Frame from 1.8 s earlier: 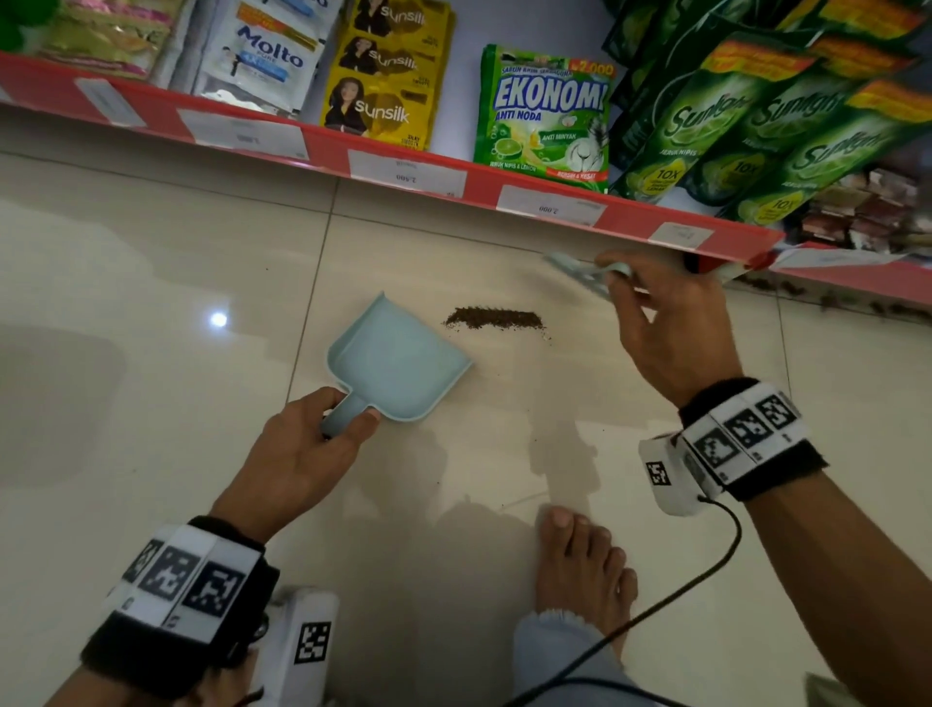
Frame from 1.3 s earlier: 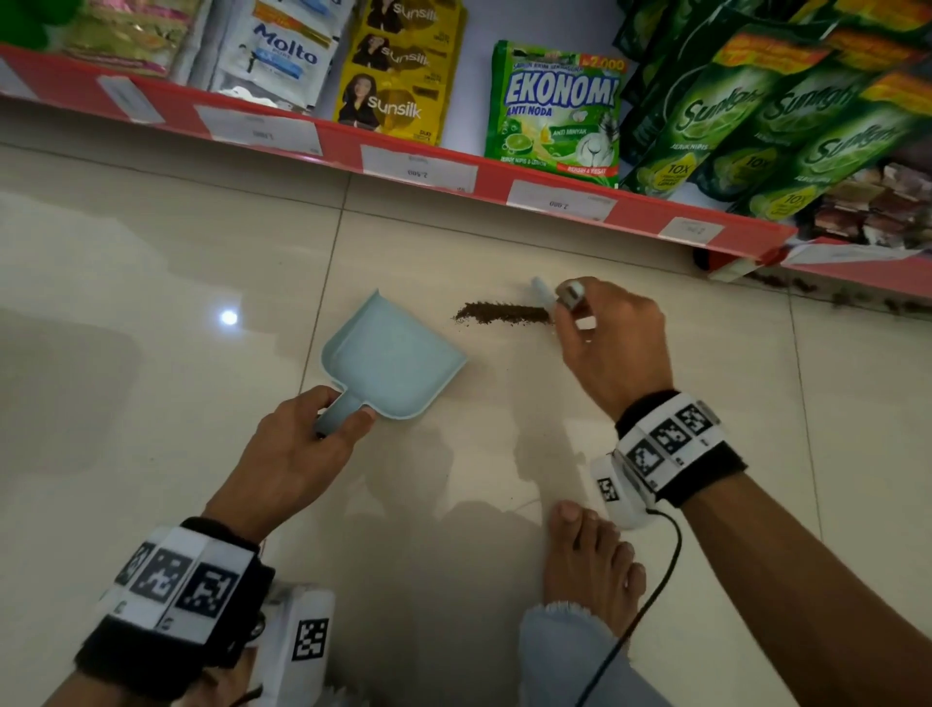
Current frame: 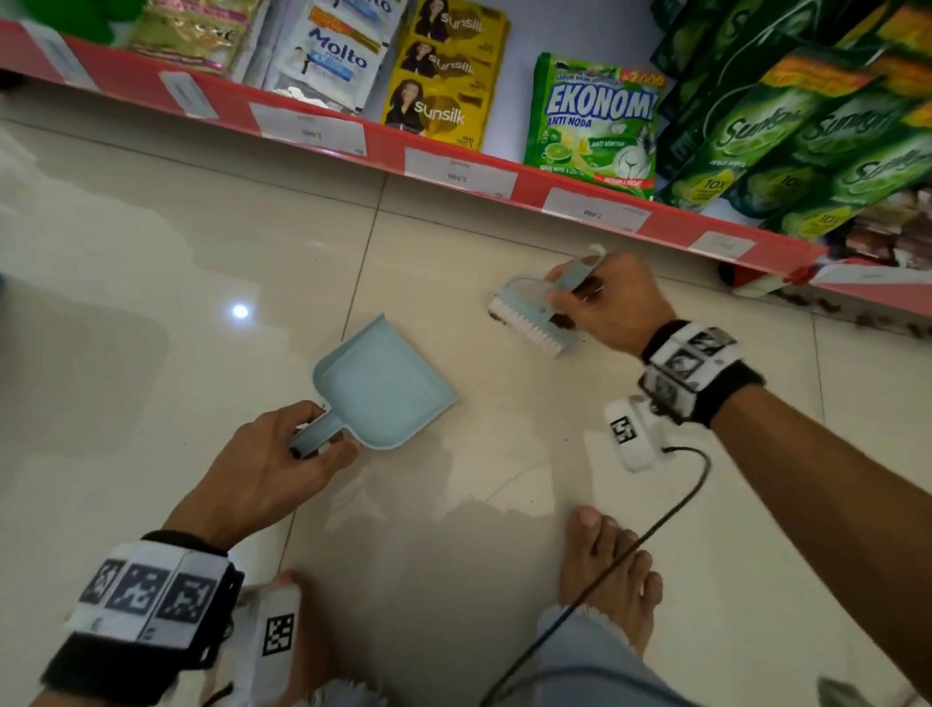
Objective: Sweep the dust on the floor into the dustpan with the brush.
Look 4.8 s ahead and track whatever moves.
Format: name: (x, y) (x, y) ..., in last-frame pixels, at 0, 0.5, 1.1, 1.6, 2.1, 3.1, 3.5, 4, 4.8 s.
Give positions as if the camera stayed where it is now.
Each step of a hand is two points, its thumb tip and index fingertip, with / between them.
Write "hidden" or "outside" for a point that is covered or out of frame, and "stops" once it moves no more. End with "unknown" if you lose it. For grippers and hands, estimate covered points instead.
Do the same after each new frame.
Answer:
light blue dustpan: (383, 386) (425, 377) (432, 374) (431, 369) (425, 361) (433, 357) (447, 355) (454, 361) (451, 385)
small light blue hand brush: (539, 309) (551, 349) (568, 342) (653, 316) (618, 254) (568, 316) (568, 316) (586, 323) (555, 328)
pile of brown dust: (533, 314) (533, 314) (533, 314) (533, 314) (533, 314) (527, 329) (532, 328) (544, 329) (534, 335)
left hand: (355, 438)/(328, 450) (394, 425)/(369, 433) (403, 421)/(375, 432) (405, 414)/(377, 428) (400, 407)/(371, 420) (405, 403)/(375, 418) (417, 399)/(389, 410) (425, 404)/(398, 414) (423, 427)/(397, 438)
right hand: (553, 292)/(549, 286) (557, 333)/(552, 322) (579, 329)/(573, 318) (654, 328)/(655, 326) (621, 262)/(622, 273) (592, 322)/(573, 305) (592, 343)/(573, 320) (586, 331)/(584, 345) (576, 332)/(562, 320)

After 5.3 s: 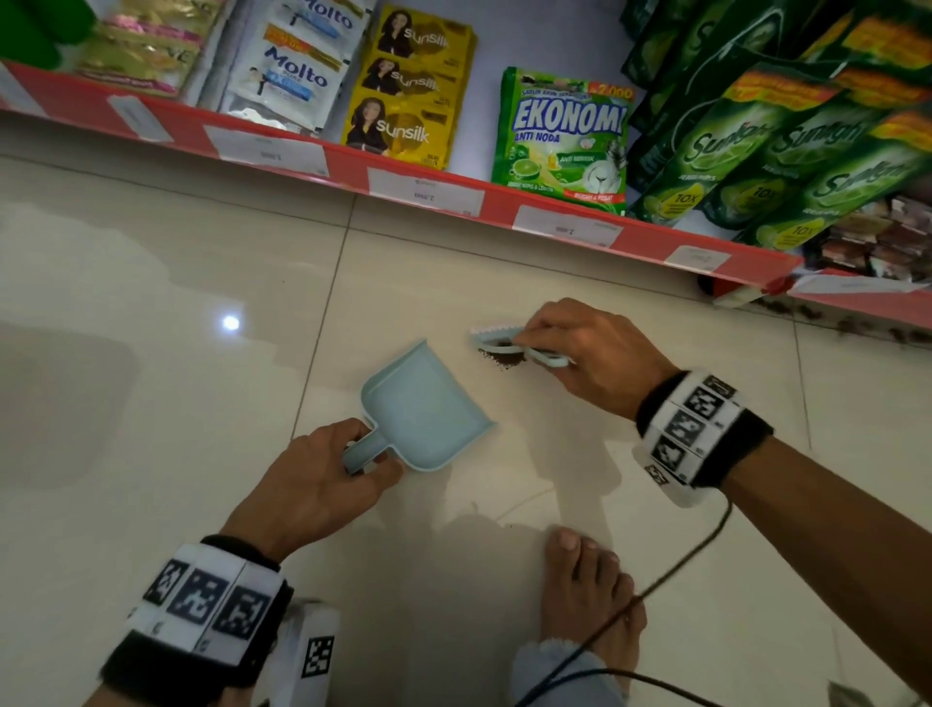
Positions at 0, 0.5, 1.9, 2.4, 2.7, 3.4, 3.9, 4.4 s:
light blue dustpan: (424, 408) (454, 401) (471, 406) (468, 406) (465, 407) (463, 413) (457, 415) (436, 422)
small light blue hand brush: (510, 343) (577, 309) (504, 367) (501, 365) (505, 343) (483, 372) (472, 374) (470, 320)
pile of brown dust: (505, 356) (513, 350) (486, 373) (475, 386) (475, 383) (471, 389) (468, 392) (445, 397)
left hand: (398, 454)/(368, 468) (426, 441)/(394, 462) (447, 438)/(418, 472) (453, 436)/(420, 468) (449, 437)/(418, 470) (452, 440)/(432, 463) (450, 442)/(424, 474) (410, 463)/(386, 498)
right hand: (537, 355)/(518, 341) (589, 319)/(585, 312) (537, 353)/(526, 347) (526, 354)/(519, 349) (518, 350)/(514, 345) (503, 367)/(497, 361) (490, 389)/(486, 385) (507, 339)/(485, 321)

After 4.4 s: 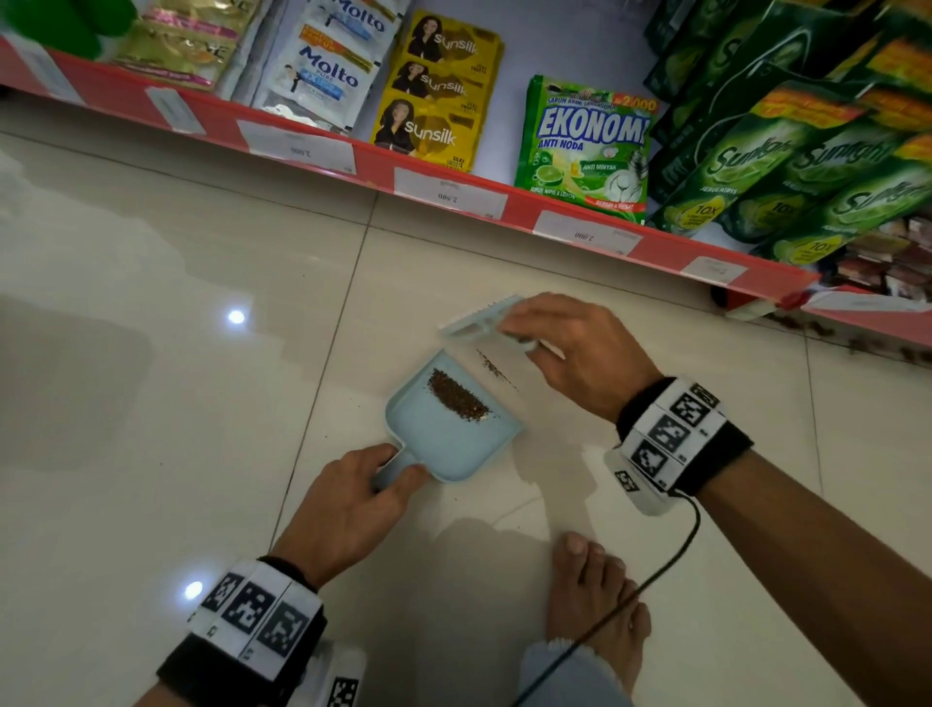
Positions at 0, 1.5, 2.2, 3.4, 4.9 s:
light blue dustpan: (450, 420) (429, 430) (441, 419) (470, 416) (450, 429)
small light blue hand brush: (488, 321) (520, 378) (552, 296) (504, 377) (507, 354)
pile of brown dust: (459, 396) (440, 405) (453, 397) (475, 395) (455, 406)
left hand: (423, 459)/(398, 493) (397, 469)/(371, 502) (409, 458)/(381, 491) (449, 446)/(414, 485) (428, 459)/(390, 484)
right hand: (524, 341)/(503, 322) (558, 345)/(557, 348) (579, 291)/(578, 285) (531, 382)/(526, 376) (529, 357)/(533, 364)

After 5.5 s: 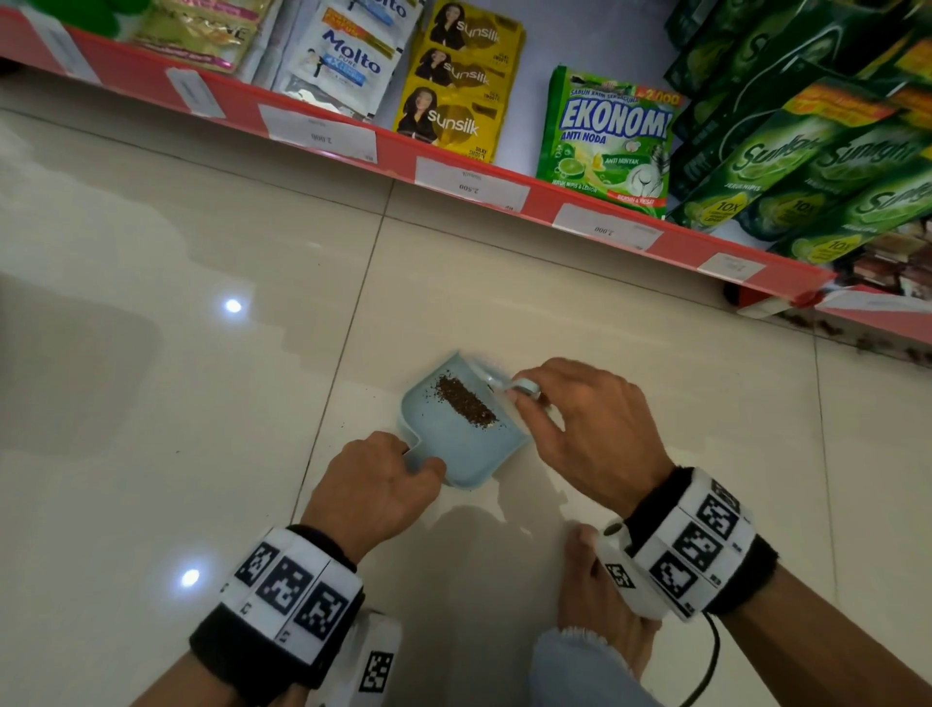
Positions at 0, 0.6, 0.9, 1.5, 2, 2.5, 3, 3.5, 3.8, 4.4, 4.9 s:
light blue dustpan: (462, 423) (453, 428) (450, 429) (442, 434) (437, 436) (429, 439) (485, 404) (700, 401) (801, 405) (904, 398) (863, 397)
small light blue hand brush: (497, 383) (504, 376) (488, 394) (492, 385) (476, 405) (464, 409) (537, 372) (810, 387) outside outside outside
pile of brown dust: (465, 401) (457, 405) (454, 407) (446, 411) (440, 415) (433, 416) (489, 384) (716, 384) (818, 389) (921, 382) (876, 385)
left hand: (438, 452)/(401, 480) (428, 454)/(391, 481) (425, 457)/(388, 488) (417, 462)/(377, 489) (412, 463)/(370, 492) (406, 465)/(365, 491) (454, 437)/(405, 463) (658, 425)/(621, 440) (767, 429)/(729, 441) (868, 430)/(828, 425) (836, 424)/(802, 427)
right hand: (517, 385)/(521, 395) (529, 368)/(529, 378) (509, 394)/(512, 407) (514, 370)/(512, 377) (502, 386)/(500, 397) (478, 418)/(485, 433) (574, 370)/(563, 365) (909, 370)/(876, 373) outside outside outside

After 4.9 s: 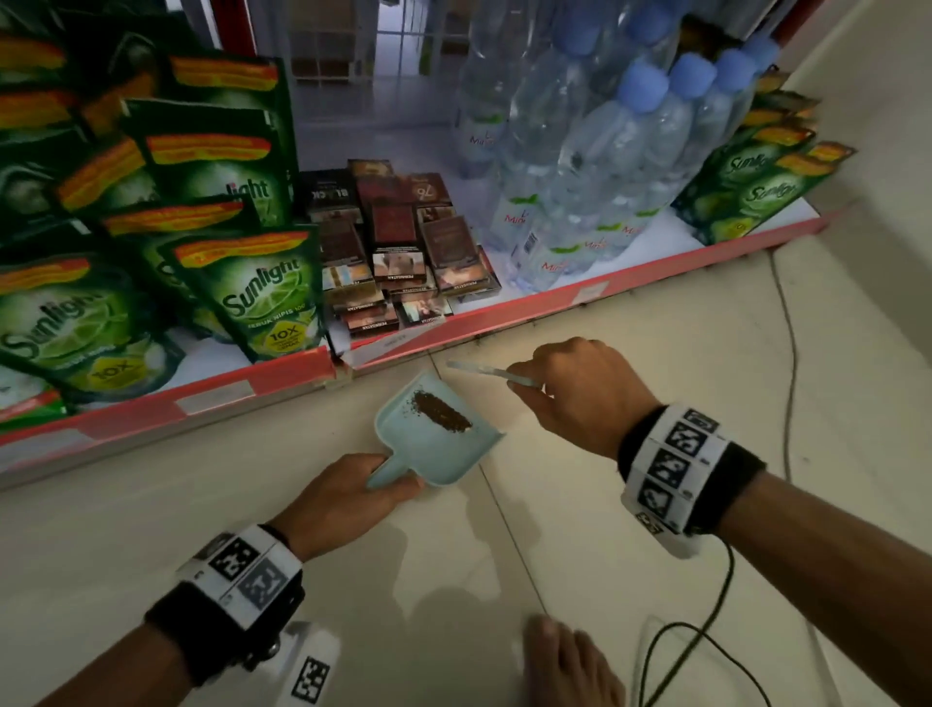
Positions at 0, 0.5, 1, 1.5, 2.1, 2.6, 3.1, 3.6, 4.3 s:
light blue dustpan: (435, 431) (402, 415) (405, 416) (414, 430) (420, 437) (432, 447) (425, 467) (419, 488) (379, 543)
small light blue hand brush: (492, 373) (440, 362) (419, 364) (393, 364) (393, 369) (415, 373) (454, 359) (473, 370) (430, 395)
pile of brown dust: (440, 413) (402, 397) (401, 397) (413, 411) (417, 418) (429, 427) (427, 445) (417, 465) (376, 517)
left hand: (421, 476)/(395, 498) (404, 461)/(377, 490) (407, 462)/(382, 495) (419, 476)/(396, 512) (422, 487)/(395, 517) (430, 493)/(415, 528) (428, 514)/(401, 552) (420, 548)/(399, 587) (383, 606)/(367, 656)
right hand: (511, 376)/(525, 386) (464, 389)/(437, 363) (469, 370)/(430, 345) (445, 355)/(415, 340) (435, 358)/(397, 340) (464, 359)/(431, 348) (511, 359)/(478, 341) (510, 367)/(496, 364) (453, 402)/(435, 384)

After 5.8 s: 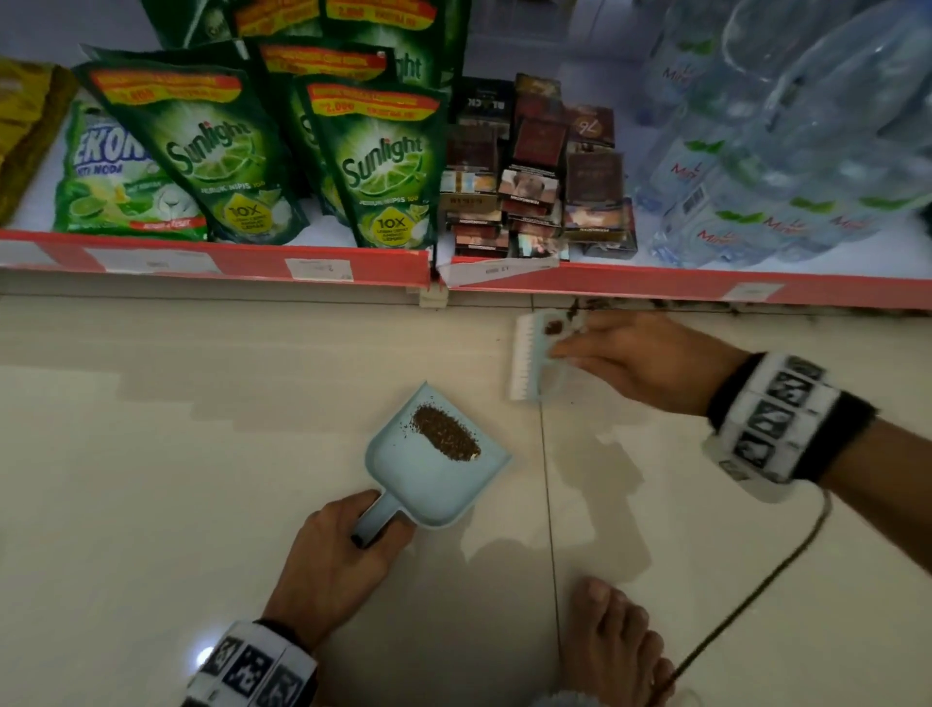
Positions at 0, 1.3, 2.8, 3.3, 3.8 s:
light blue dustpan: (435, 459) (490, 376) (487, 396) (534, 391) (552, 393)
small light blue hand brush: (537, 354) (596, 338) (513, 306) (671, 327) (715, 333)
pile of brown dust: (446, 433) (505, 355) (497, 374) (548, 371) (564, 374)
small clump of brown dust: (555, 327) (641, 317) (649, 326) (638, 350) (640, 355)
left hand: (408, 515)/(385, 547) (460, 426)/(437, 448) (470, 454)/(434, 481) (514, 447)/(478, 470) (527, 447)/(501, 468)
right hand: (575, 359)/(556, 352) (633, 347)/(609, 336) (554, 315)/(538, 319) (725, 344)/(707, 320) (761, 350)/(742, 337)

